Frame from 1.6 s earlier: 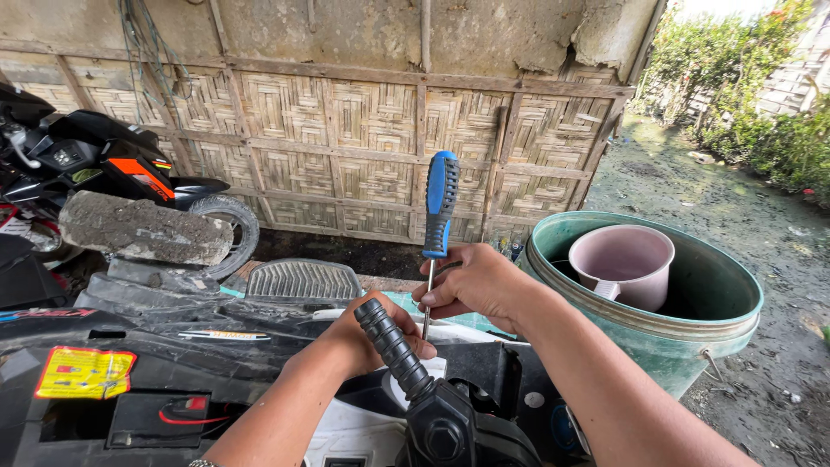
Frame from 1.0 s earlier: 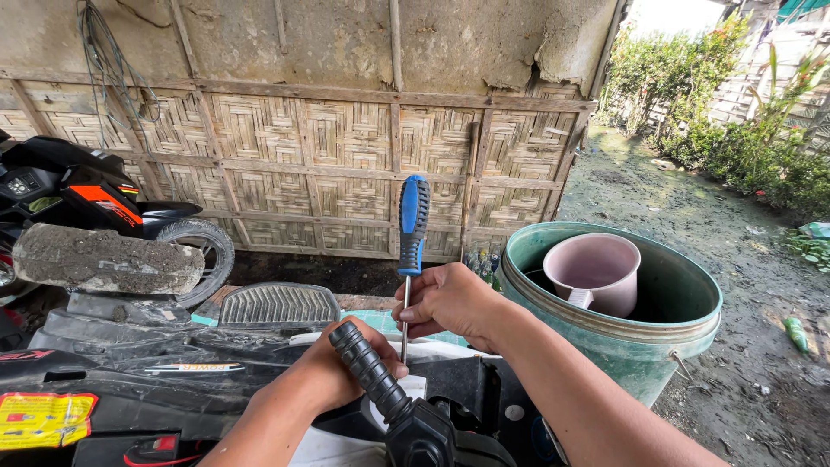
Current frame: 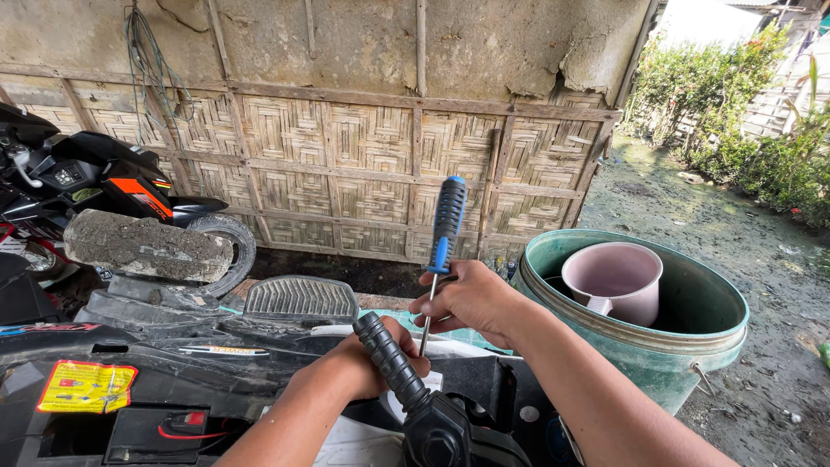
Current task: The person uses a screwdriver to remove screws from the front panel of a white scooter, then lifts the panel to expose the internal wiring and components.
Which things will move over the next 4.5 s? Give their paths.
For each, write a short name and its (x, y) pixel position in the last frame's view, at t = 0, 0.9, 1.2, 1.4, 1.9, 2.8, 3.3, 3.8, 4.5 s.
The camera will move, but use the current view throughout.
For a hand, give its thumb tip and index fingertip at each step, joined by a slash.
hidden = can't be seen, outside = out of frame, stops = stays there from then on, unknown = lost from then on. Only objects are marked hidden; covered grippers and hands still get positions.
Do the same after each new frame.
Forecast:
blue and black screwdriver: (440, 261) (420, 261) (422, 260) (427, 260) (432, 252) (419, 255) (409, 247) (378, 257) (372, 257)
left hand: (423, 372)/(401, 356) (420, 370)/(403, 362) (424, 364)/(407, 366) (423, 364)/(401, 369) (403, 359)/(413, 358) (380, 248)/(381, 284) (378, 246)/(383, 276) (351, 282)/(362, 293) (345, 297)/(364, 298)
right hand: (427, 305)/(425, 284) (414, 309)/(415, 297) (416, 307)/(412, 292) (420, 302)/(416, 290) (424, 294)/(419, 282) (424, 295)/(412, 286) (407, 290)/(399, 280) (373, 299)/(365, 291) (378, 303)/(363, 292)

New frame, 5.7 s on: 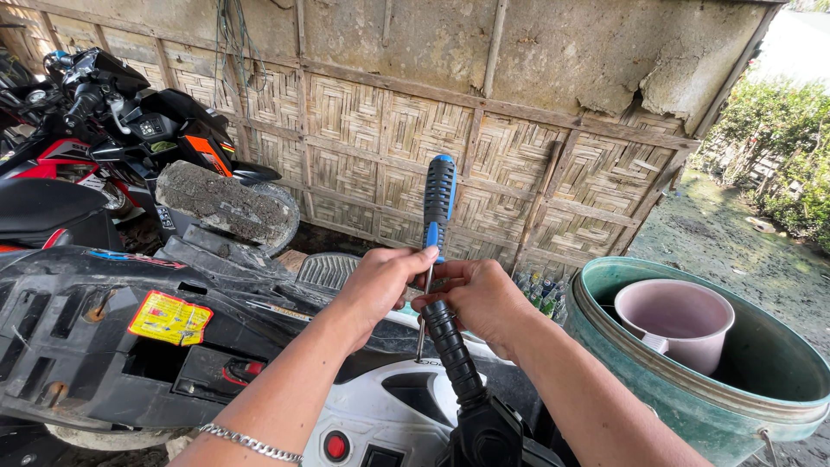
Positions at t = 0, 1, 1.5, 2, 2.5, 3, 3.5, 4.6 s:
left hand: (432, 244)/(430, 278) (448, 256)/(427, 263) (437, 245)/(427, 254) (443, 254)/(431, 270) (440, 243)/(431, 260) (445, 240)/(434, 259) (434, 244)/(430, 259) (435, 240)/(424, 268)
right hand: (431, 298)/(419, 286) (416, 286)/(416, 286) (410, 284)/(409, 290) (424, 289)/(418, 289) (418, 288)/(418, 294) (415, 280)/(411, 285) stops

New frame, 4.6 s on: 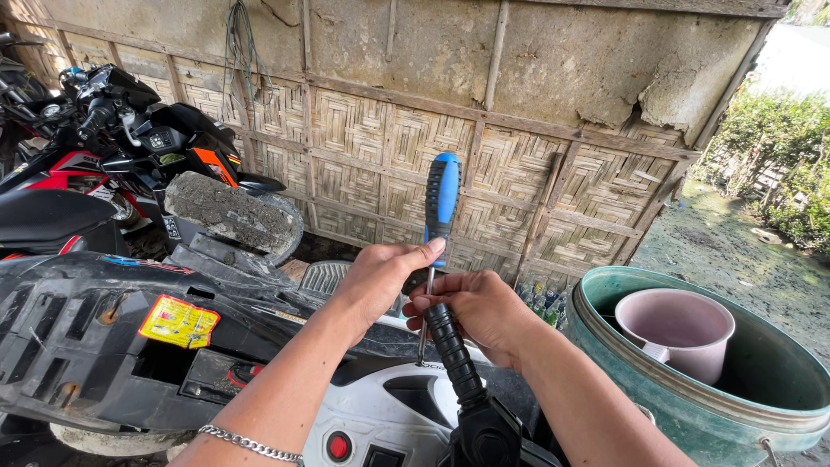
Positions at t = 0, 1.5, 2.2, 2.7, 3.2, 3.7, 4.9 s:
blue and black screwdriver: (436, 250) (450, 254) (448, 260) (453, 258) (455, 242) (400, 242) (395, 220)
left hand: (441, 252)/(430, 279) (412, 356)/(405, 360) (427, 366)/(404, 361) (434, 365)/(409, 367) (416, 327)/(405, 347) (394, 310)/(392, 324) (396, 251)/(396, 267)
right hand: (420, 294)/(415, 300) (434, 292)/(428, 291) (432, 300)/(425, 302) (434, 295)/(426, 295) (433, 276)/(425, 277) (399, 268)/(391, 279) (413, 236)/(410, 239)

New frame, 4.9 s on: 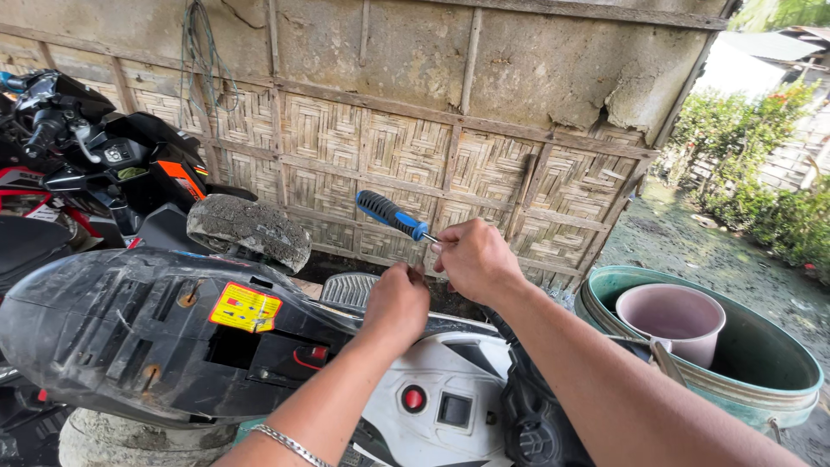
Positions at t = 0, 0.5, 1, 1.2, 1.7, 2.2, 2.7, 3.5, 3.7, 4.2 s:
blue and black screwdriver: (418, 231) (419, 212) (405, 213) (396, 213) (371, 223) (368, 205) (357, 204) (354, 206) (369, 181) (383, 177)
left hand: (419, 262)/(417, 277) (369, 252)/(374, 282) (355, 253)/(371, 261) (359, 251)/(369, 260) (353, 242)/(363, 247) (364, 216)/(365, 225) (349, 220)/(357, 220) (348, 219)/(359, 223) (349, 213)/(364, 221) (364, 243)/(366, 258)
right hand: (438, 246)/(433, 249) (446, 222)/(443, 224) (435, 213)/(426, 211) (427, 212)/(420, 210) (394, 240)/(392, 237) (391, 218)/(391, 218) (377, 215)/(381, 215) (375, 216)/(379, 217) (377, 196)/(375, 199) (389, 191)/(386, 199)

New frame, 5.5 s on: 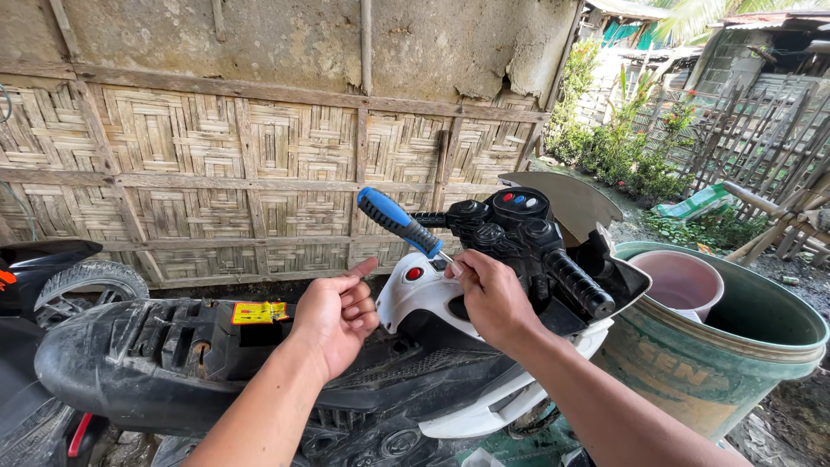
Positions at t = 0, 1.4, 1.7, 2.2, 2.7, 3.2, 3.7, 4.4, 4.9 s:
blue and black screwdriver: (431, 246) (410, 252) (434, 273) (512, 316) (677, 405) outside outside outside outside
left hand: (360, 277)/(379, 268) (418, 224)/(441, 267) (443, 243)/(463, 287) (526, 282)/(539, 327) (697, 367)/(699, 409) outside outside outside outside
right hand: (459, 266)/(454, 277) (425, 278)/(416, 268) (439, 297)/(434, 284) (505, 328)/(503, 314) (637, 408)/(634, 402) outside outside outside outside

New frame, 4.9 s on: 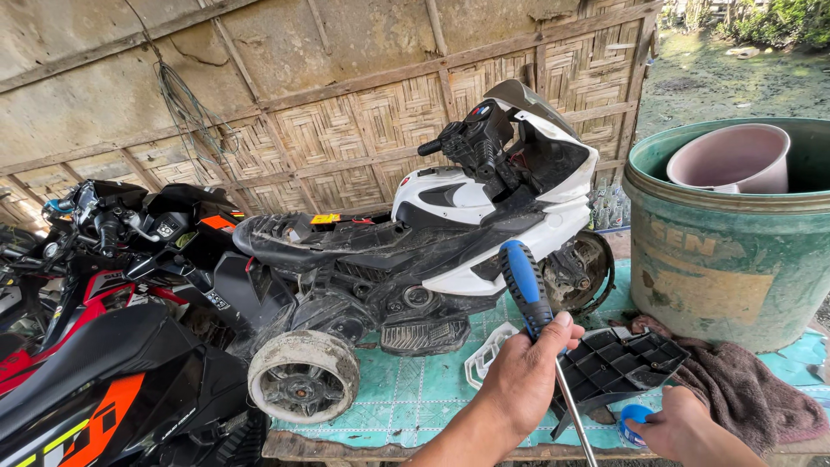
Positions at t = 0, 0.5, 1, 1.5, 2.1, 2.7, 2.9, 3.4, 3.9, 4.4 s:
blue and black screwdriver: (547, 340) (523, 331) (457, 261) (422, 210) (448, 163) (465, 162) (461, 149) (447, 161) (455, 161) (486, 143)
white scooter panel with red button: (441, 196) (441, 196) (441, 196) (441, 196) (441, 196) (441, 196) (438, 191) (433, 190) (435, 187) (434, 180)
left hand: (562, 316)/(581, 341) (534, 308)/(554, 329) (468, 242)/(486, 252) (421, 192)/(445, 211) (400, 205)/(410, 207) (386, 205)/(403, 212) (412, 200)/(401, 185) (416, 216)/(419, 193) (410, 207)/(408, 185) (402, 195)/(399, 171)
right hand: (667, 394)/(664, 402) (648, 370)/(653, 375) (479, 262)/(465, 264) (424, 228)/(421, 230) (452, 172)/(461, 178) (463, 185)/(469, 187) (451, 186)/(473, 176) (436, 197)/(464, 184) (449, 189)/(473, 187) (469, 175)/(483, 171)

